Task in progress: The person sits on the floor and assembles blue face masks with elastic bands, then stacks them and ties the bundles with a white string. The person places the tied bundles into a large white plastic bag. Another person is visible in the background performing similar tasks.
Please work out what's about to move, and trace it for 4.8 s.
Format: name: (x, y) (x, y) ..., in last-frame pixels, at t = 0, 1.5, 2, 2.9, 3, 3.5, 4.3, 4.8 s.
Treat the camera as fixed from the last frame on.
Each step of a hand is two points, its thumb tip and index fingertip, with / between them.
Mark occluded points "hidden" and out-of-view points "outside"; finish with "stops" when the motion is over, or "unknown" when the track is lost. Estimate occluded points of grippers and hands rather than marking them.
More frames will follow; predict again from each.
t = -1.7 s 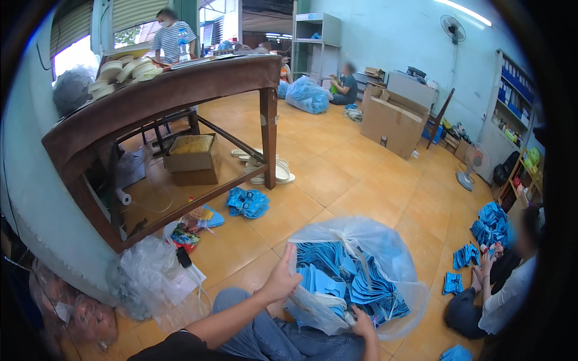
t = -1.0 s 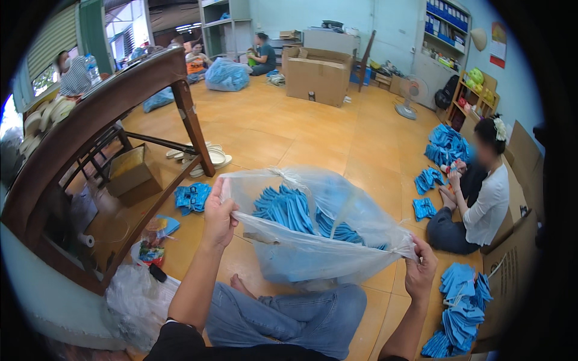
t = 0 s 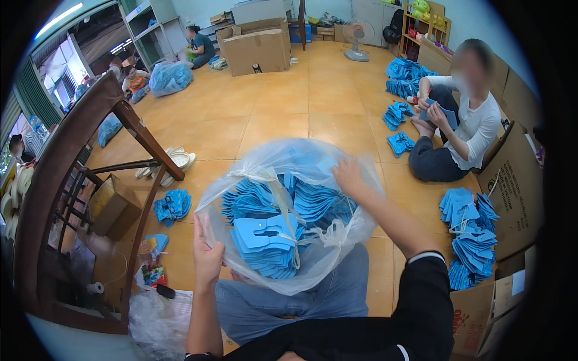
large translucent white plastic bag of masks: (287, 217) (305, 201) (303, 205) (295, 195) stops
single blue patterned face mask: (440, 115) (440, 115) (464, 158) (290, 200) (287, 202) (261, 219) (271, 234) (275, 217)
left hand: (221, 244)/(194, 212) (225, 248)/(210, 216) (229, 245)/(218, 227) (298, 209)/(295, 209) (290, 209)/(288, 209) (253, 216)/(244, 202) (259, 241)/(259, 228) (260, 239)/(255, 225)
right hand: (337, 173)/(333, 162) (457, 169)/(464, 164) (465, 161)/(469, 159) (301, 226)/(304, 203) (295, 226)/(298, 203) (280, 217)/(276, 198) (269, 234)/(267, 221) (273, 233)/(280, 214)

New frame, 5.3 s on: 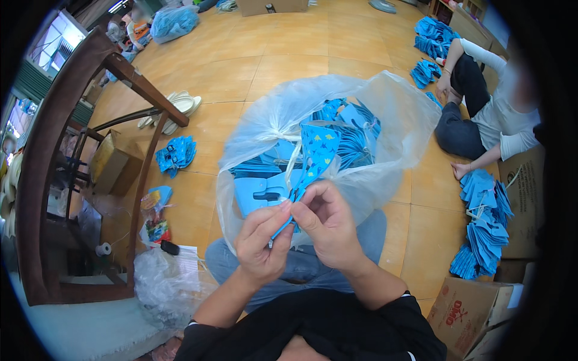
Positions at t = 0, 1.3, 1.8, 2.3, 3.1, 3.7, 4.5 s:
single blue patterned face mask: (303, 180) (330, 162) (332, 166) (320, 162) (319, 162) (325, 165) (342, 177)
left hand: (290, 226)/(290, 207) (310, 176)/(304, 167) (325, 200)/(323, 179) (315, 196)/(310, 173) (310, 198)/(305, 179) (299, 177)/(299, 166) (319, 185)/(319, 174)
right hand: (296, 209)/(304, 203) (340, 199)/(333, 193) (332, 181)/(332, 183) (320, 177)/(320, 179) (313, 185)/(315, 181) (344, 177)/(356, 159) (339, 191)/(349, 177)

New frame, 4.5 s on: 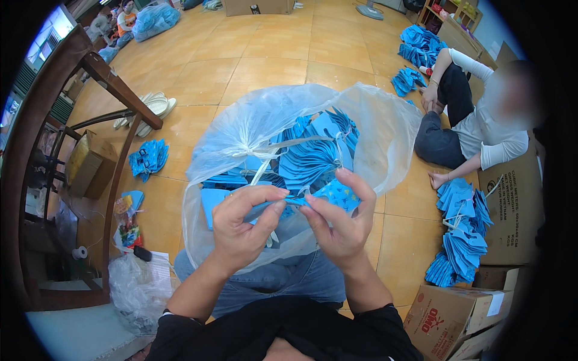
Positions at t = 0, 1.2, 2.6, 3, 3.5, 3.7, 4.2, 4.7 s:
large translucent white plastic bag of masks: (291, 167) (291, 167) (291, 167) (291, 167) (303, 174) (296, 169) (279, 181) (296, 179)
single blue patterned face mask: (303, 199) (316, 182) (316, 205) (311, 216) (437, 165) (412, 178) (398, 195) (398, 195)
tied bundle of blue face masks: (465, 248) (465, 248) (465, 248) (465, 248) (465, 248) (465, 248) (465, 250) (486, 246)
left hand: (278, 206)/(279, 195) (321, 198)/(313, 197) (321, 206)/(324, 196) (324, 188)/(325, 178) (221, 200)/(221, 177) (198, 219)/(193, 204) (177, 228)/(168, 206) (185, 233)/(175, 209)
right hand: (302, 211)/(311, 199) (321, 215)/(326, 194) (343, 217)/(347, 203) (351, 216)/(348, 196) (455, 190)/(452, 187) (423, 192)/(417, 193) (455, 234)/(444, 240) (482, 251)/(479, 245)

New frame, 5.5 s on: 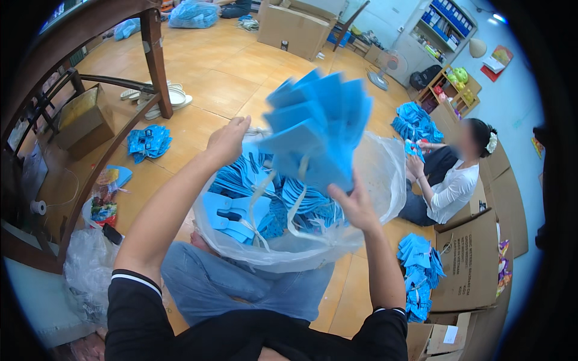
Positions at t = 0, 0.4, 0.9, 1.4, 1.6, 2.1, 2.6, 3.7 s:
large translucent white plastic bag of masks: (298, 199) (295, 198) (292, 190) (295, 202) (283, 191) (283, 193) (283, 191) (294, 197)
tied bundle of blue face masks: (316, 131) (274, 185) (303, 151) (264, 174) stops
tied bundle of blue face masks: (416, 305) (416, 305) (416, 305) (416, 305) (416, 305) (416, 305) (417, 302) (371, 267)
left hand: (237, 140)/(250, 118) (236, 144)/(254, 135) (242, 134)/(255, 108) (232, 139)/(240, 115) (204, 144)/(208, 117) (191, 207)/(180, 200) (193, 221)/(183, 198) (256, 273)/(261, 247)
right hand: (329, 188)/(336, 165) (309, 210)/(317, 188) (305, 191)/(322, 179) (322, 220)/(336, 204) (383, 235)/(401, 226) (390, 299)/(395, 310) (387, 305)/(383, 306) (378, 278)/(380, 274)

